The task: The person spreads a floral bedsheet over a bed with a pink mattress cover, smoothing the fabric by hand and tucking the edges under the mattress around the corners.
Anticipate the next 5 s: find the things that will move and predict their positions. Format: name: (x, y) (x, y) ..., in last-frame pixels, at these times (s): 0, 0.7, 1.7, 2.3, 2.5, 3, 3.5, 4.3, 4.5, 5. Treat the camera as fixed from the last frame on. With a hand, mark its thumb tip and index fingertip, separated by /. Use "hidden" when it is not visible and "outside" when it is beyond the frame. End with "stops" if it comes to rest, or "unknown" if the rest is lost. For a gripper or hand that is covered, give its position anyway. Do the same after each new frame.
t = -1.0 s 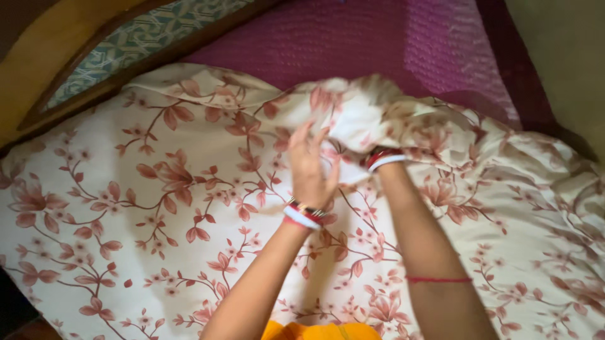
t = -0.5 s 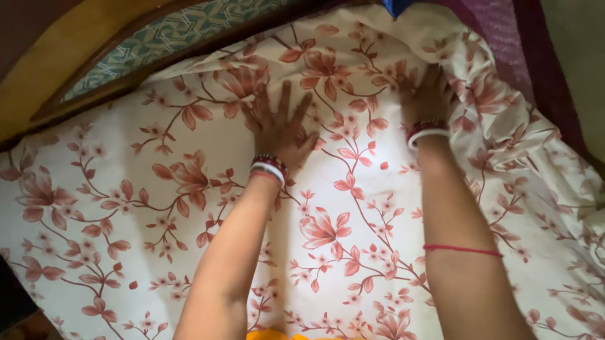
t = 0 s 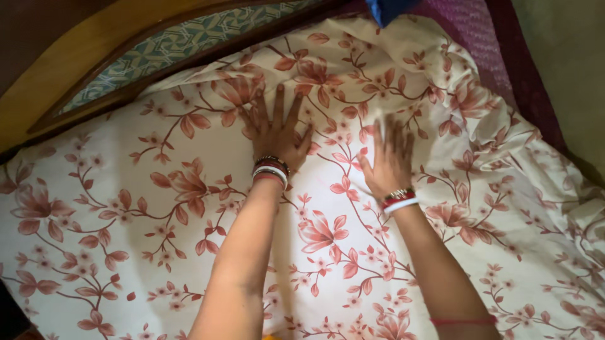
white floral bedsheet: (326, 203) (363, 196) (358, 196) (341, 183) (332, 185) (285, 204) (247, 263) (236, 289) (234, 292) (242, 292)
left hand: (312, 129)/(299, 92) (491, 89)/(510, 45) (377, 137)/(376, 87) (396, 70)/(371, 21) (386, 59)/(371, 15) (352, 32)/(357, 32) (178, 181)/(139, 160) (161, 187)/(120, 216) (158, 192)/(120, 213) (155, 201)/(122, 204)
right hand: (361, 153)/(384, 120) (411, 146)/(433, 120) (462, 46)/(516, 16) (458, 41)/(501, 26) (403, 73)/(443, 50) (295, 134)/(298, 101) (276, 126)/(273, 98) (261, 158)/(227, 135) (265, 162)/(233, 141) (265, 153)/(267, 139)

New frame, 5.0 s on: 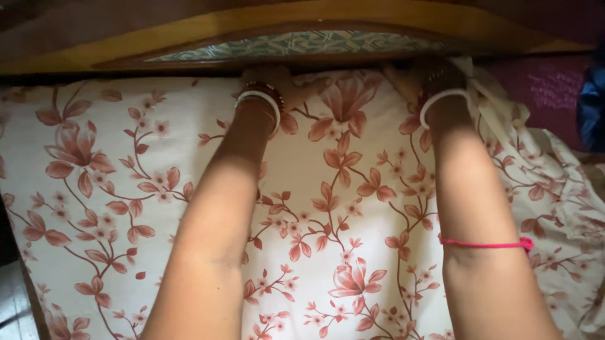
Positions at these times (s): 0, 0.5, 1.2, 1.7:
white floral bedsheet: (340, 222) (363, 226) (434, 285) outside
left hand: (296, 103)/(266, 96) (339, 99)/(321, 64) (412, 200)/(371, 150) outside
right hand: (413, 90)/(420, 75) (436, 93)/(468, 57) (534, 250)/outside outside

